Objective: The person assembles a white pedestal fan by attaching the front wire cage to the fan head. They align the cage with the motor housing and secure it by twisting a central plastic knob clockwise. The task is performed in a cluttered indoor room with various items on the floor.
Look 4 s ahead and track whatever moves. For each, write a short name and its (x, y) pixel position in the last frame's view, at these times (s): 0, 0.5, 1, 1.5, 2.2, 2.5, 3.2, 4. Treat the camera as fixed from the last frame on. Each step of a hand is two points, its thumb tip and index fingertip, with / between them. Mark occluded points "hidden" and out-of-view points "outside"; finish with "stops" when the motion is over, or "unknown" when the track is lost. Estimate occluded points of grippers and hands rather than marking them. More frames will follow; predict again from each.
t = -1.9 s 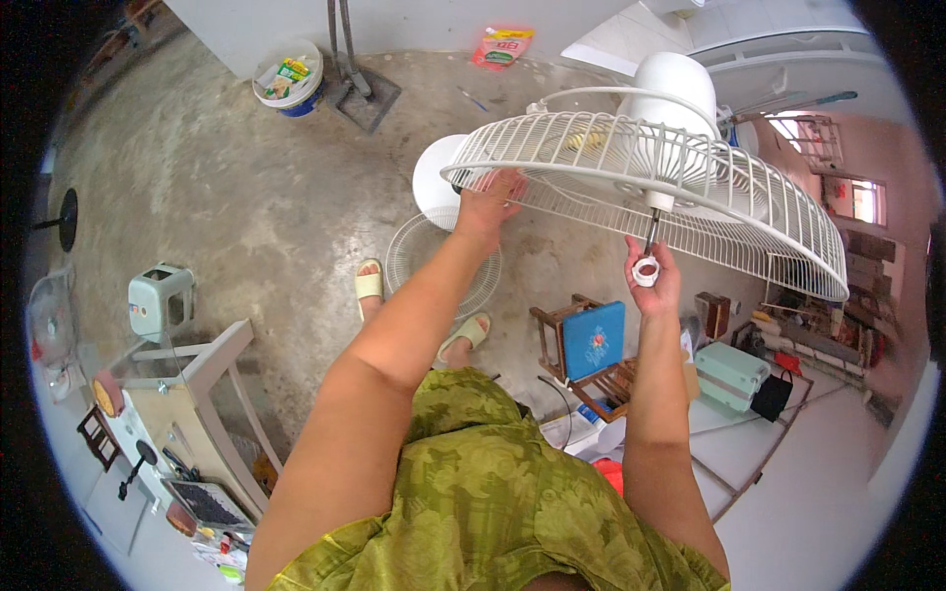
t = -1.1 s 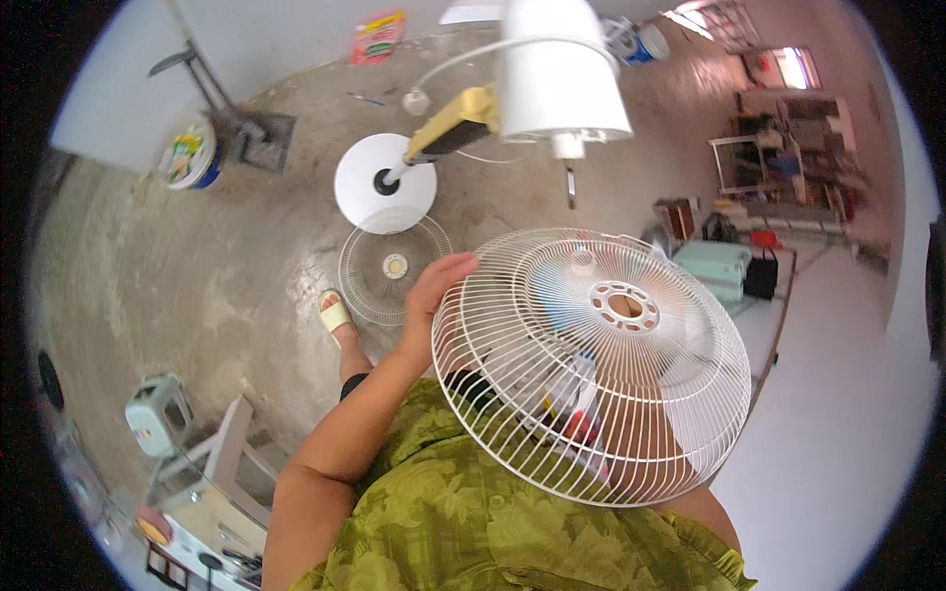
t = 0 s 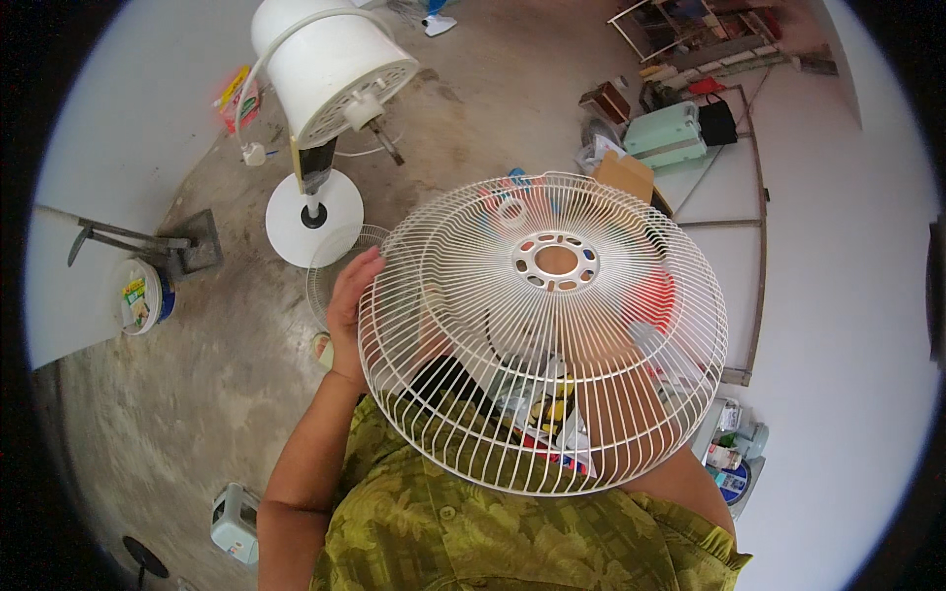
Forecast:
white wire fan cage with open hub: (545, 313) (516, 285) (474, 221) (379, 93) (345, 100) (333, 105) (320, 115) (323, 109)
white plastic locking knob: (511, 210) (481, 197) (451, 185) (435, 172) (407, 174) (394, 178) (390, 172) (446, 175)
left hand: (390, 296)/(386, 261) (349, 299)/(337, 266) (295, 281)/(291, 254) (271, 253)/(267, 231) (245, 255)/(240, 235) (229, 252)/(225, 232) (233, 249)/(245, 235) (209, 238)/(221, 227)
right hand: (503, 175)/(481, 198) (476, 159)/(455, 185) (455, 141)/(435, 169) (438, 129)/(417, 159) (405, 131)/(389, 161) (390, 136)/(377, 164) (386, 125)/(372, 161) (467, 152)/(425, 164)

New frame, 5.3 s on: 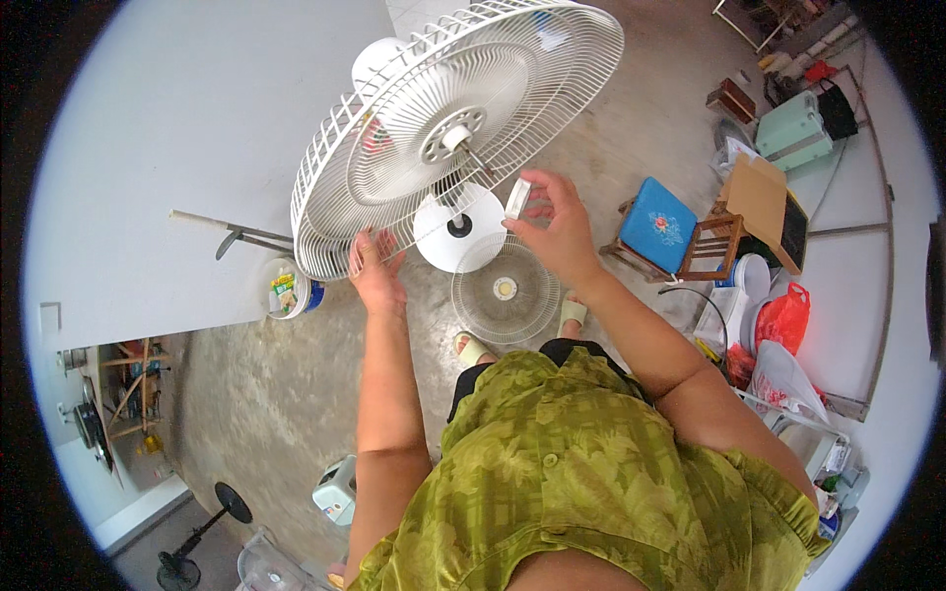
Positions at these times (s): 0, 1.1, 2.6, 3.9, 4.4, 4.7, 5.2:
white wire fan cage with open hub: (446, 133) (463, 125) (463, 122) (467, 118) stops
white plastic locking knob: (517, 199) (468, 138) (466, 136) (468, 133) stops
right hand: (510, 221)/(526, 175) (459, 160)/(490, 128) (454, 157)/(490, 134) (456, 154)/(490, 131) (460, 143)/(492, 135) (475, 126)/(476, 145) (495, 116)/(466, 155)

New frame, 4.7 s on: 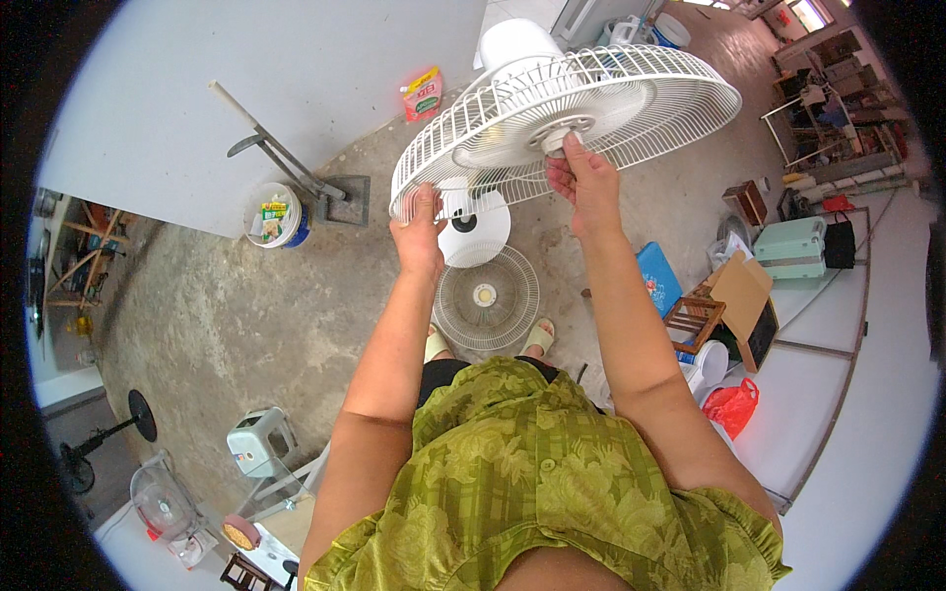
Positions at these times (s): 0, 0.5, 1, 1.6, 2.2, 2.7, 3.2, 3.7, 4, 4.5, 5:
right hand: (572, 137)/(560, 154) (589, 137)/(546, 158) (587, 137)/(558, 156) (582, 139)/(562, 153) (575, 138)/(559, 144) (562, 143)/(554, 145) (541, 151)/(577, 146) stops

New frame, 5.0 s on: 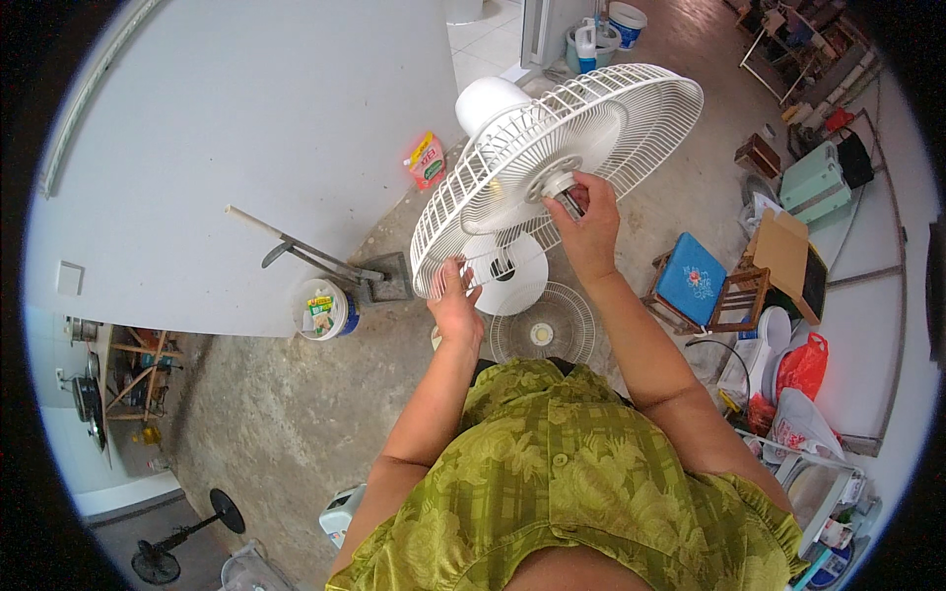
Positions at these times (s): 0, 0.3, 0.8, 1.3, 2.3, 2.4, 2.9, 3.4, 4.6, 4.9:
right hand: (549, 203)/(576, 177) (551, 203)/(577, 178) (551, 203)/(575, 176) (551, 205)/(574, 176) (550, 206)/(572, 176) (551, 204)/(574, 177) (550, 202)/(576, 180) (551, 196)/(575, 177) (565, 180)/(568, 184) (576, 174)/(563, 190)

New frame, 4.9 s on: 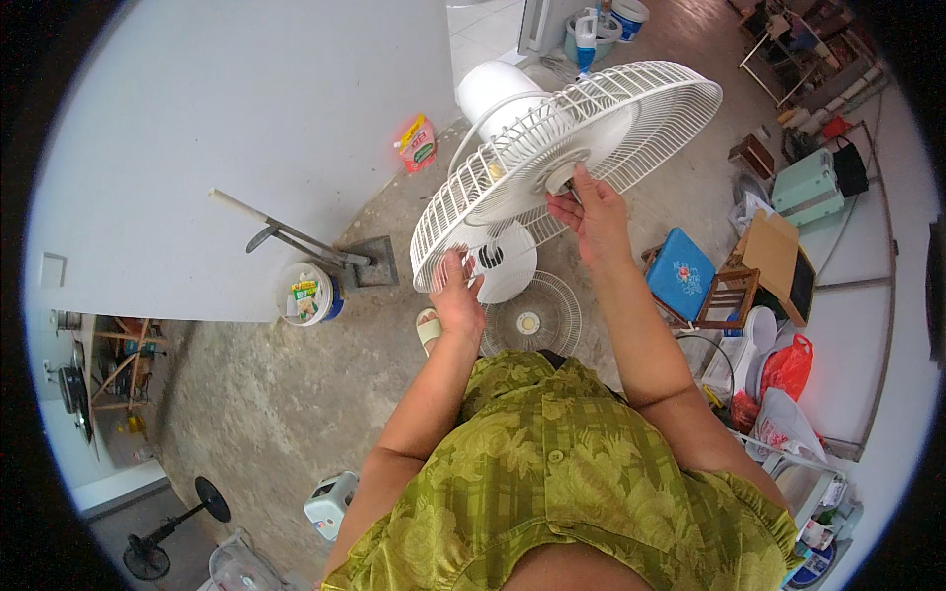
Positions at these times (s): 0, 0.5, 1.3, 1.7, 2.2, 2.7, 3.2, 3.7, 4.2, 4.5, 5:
right hand: (582, 167)/(567, 182) (582, 172)/(575, 182) (559, 190)/(580, 181) (559, 196)/(583, 175) (559, 197)/(578, 176) (564, 190)/(576, 177) (566, 183)/(579, 179) (554, 194)/(576, 171) (568, 187)/(587, 174) (568, 184)/(579, 177) (566, 178)/(576, 176)

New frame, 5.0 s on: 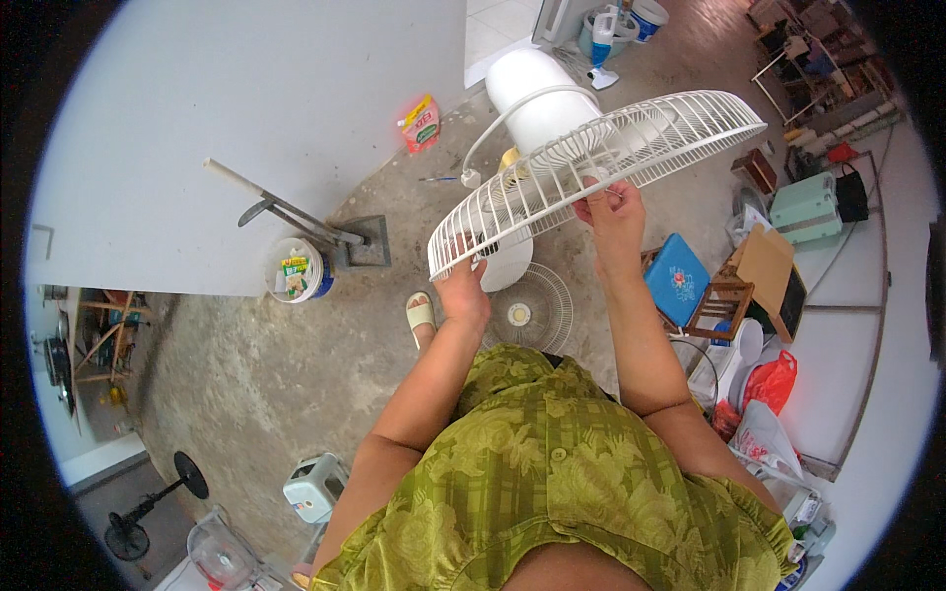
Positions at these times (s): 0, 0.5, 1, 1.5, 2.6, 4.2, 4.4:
right hand: (588, 181)/(596, 179) (572, 195)/(603, 173) (572, 197)/(602, 174) (580, 196)/(605, 171) (579, 194)/(605, 181) (602, 182)/(587, 197) (608, 177)/(584, 199)

